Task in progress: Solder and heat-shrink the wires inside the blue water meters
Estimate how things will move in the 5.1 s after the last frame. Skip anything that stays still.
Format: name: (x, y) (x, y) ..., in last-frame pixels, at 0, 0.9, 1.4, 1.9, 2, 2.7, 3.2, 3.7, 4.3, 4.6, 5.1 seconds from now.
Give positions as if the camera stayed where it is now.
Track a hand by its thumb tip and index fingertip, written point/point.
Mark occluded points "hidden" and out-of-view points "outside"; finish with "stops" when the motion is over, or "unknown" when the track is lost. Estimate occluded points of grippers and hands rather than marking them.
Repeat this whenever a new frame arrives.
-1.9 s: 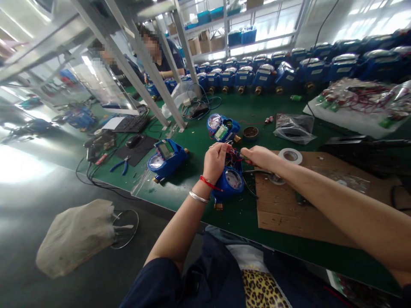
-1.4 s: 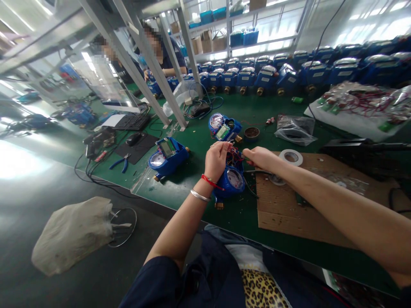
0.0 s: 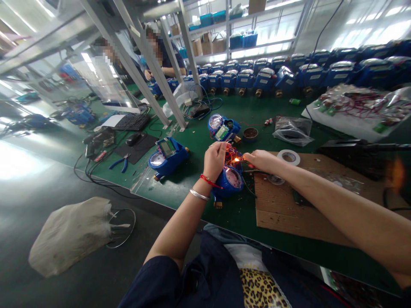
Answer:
blue water meter with open housing: (230, 175) (230, 176) (230, 176) (230, 175) (231, 174) (217, 172) (203, 146) (201, 135) stops
blue water meter with open housing and display: (168, 157) (168, 157) (168, 157) (168, 157) (168, 157) (168, 157) (168, 157) (168, 157) (175, 161) (178, 163) (197, 182)
green lighter: (248, 162) (247, 154) (252, 154) (258, 158) (261, 175) (259, 196) (253, 201) (251, 202) (251, 200) (252, 202) (246, 197)
left hand: (226, 143)/(231, 146) (226, 143)/(231, 146) (226, 143)/(231, 147) (225, 144)/(230, 145) (225, 147)/(227, 142) (208, 172)/(197, 164) (199, 146)/(189, 145) (198, 136)/(189, 137) unknown
right hand: (243, 156)/(252, 168) (236, 159)/(239, 161) (239, 158)/(246, 163) (248, 160)/(252, 148) (251, 174)/(258, 159) (252, 195)/(250, 183) (248, 199)/(243, 195) (247, 202)/(242, 195) (247, 201)/(242, 197) (245, 203)/(242, 201) (239, 198)/(235, 192)

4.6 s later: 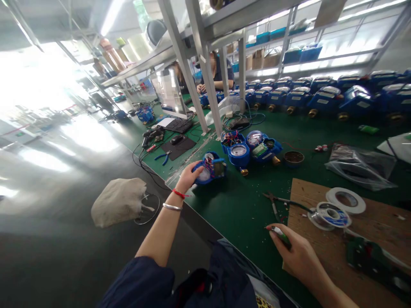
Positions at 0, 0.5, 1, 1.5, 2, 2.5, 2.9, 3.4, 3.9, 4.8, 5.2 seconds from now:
blue water meter with open housing and display: (209, 169) (223, 193) (223, 188) (222, 187) (219, 187) (221, 187) (220, 187) (221, 186) (217, 189) (215, 191) (214, 191)
green lighter: (282, 237) (276, 229) (247, 200) (251, 197) (242, 203) (242, 199) (240, 202) (240, 204) (236, 212) (227, 208) (227, 208)
left hand: (204, 168)/(203, 163) (218, 203)/(218, 188) (213, 195)/(213, 182) (212, 193)/(213, 180) (225, 194)/(223, 190) (213, 185)/(215, 187) (212, 186)/(216, 186) (217, 197)/(217, 189) (224, 212)/(225, 205) (219, 215)/(219, 212) (213, 214)/(215, 213)
right hand: (273, 235)/(269, 231) (266, 226)/(262, 218) (241, 201)/(244, 210) (245, 198)/(246, 199) (237, 206)/(237, 209) (236, 202)/(237, 206) (233, 205)/(233, 208) (233, 207)/(233, 211) (226, 214)/(229, 222) (222, 209)/(223, 213) (224, 209)/(224, 213)

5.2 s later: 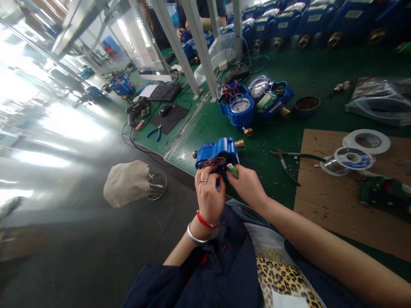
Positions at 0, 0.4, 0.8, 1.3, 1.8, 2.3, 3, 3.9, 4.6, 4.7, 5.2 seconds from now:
green lighter: (233, 171) (236, 172) (237, 174) (233, 176) (234, 174) (235, 178) (234, 176) (233, 180) stops
right hand: (230, 172)/(231, 176) (230, 173)/(232, 176) (230, 178)/(223, 173) (228, 180)/(226, 181) (228, 175)/(228, 177) (233, 171)/(228, 176) (231, 172)/(230, 179) (228, 167)/(231, 184) stops

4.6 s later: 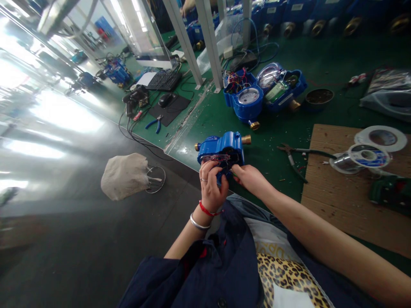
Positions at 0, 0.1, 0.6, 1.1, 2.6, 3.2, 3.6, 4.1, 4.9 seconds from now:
green lighter: (235, 174) (235, 174) (236, 174) (236, 173) (236, 176) (236, 176) (238, 176) (242, 175) (250, 174)
left hand: (223, 177)/(222, 170) (222, 177)/(222, 170) (222, 177)/(221, 175) (223, 177)/(221, 175) (223, 177)/(221, 175) (223, 177)/(222, 175) (224, 176)/(221, 162) (215, 159)/(217, 146) (226, 160)/(216, 147)
right hand: (232, 169)/(237, 181) (233, 169)/(236, 181) (235, 166)/(237, 181) (235, 167)/(237, 181) (235, 171)/(237, 184) (236, 171)/(238, 185) (238, 172)/(240, 186) (240, 167)/(243, 185) (248, 164)/(252, 184)

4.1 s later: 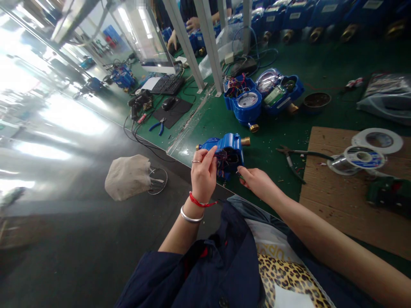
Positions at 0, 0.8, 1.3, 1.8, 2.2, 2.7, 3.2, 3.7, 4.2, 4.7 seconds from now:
green lighter: (241, 175) (249, 174) (243, 174) (237, 172) (235, 171) (237, 172) (249, 173) (278, 166) stops
left hand: (215, 159)/(217, 147) (225, 160)/(216, 148) stops
right hand: (239, 168)/(243, 185) (247, 165)/(251, 184) (238, 165)/(243, 184) (235, 166)/(237, 183) (235, 169)/(236, 180) (236, 168)/(237, 180) (247, 166)/(252, 185) (240, 171)/(240, 172) (230, 165)/(231, 170) (234, 174)/(232, 172)

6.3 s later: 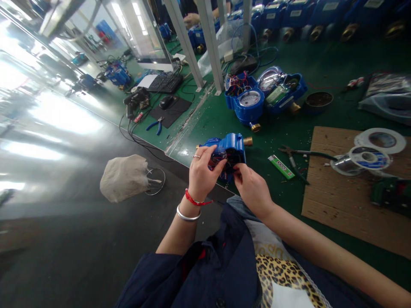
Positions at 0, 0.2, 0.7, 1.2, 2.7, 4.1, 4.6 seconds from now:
blue water meter with open housing: (246, 97) (246, 97) (246, 97) (246, 97) (246, 97) (246, 97) (236, 102)
blue water meter with open housing and display: (225, 153) (225, 154) (225, 153) (225, 155) (197, 136) (193, 116) (193, 116)
left hand: (225, 160)/(217, 147) (225, 160)/(218, 147) (225, 160)/(217, 147) (225, 160)/(218, 146) (190, 127)/(193, 132) unknown
right hand: (237, 175)/(234, 169) (239, 178)/(237, 171) (234, 172)/(234, 173) (238, 179)/(238, 181) (253, 202)/(249, 208) stops

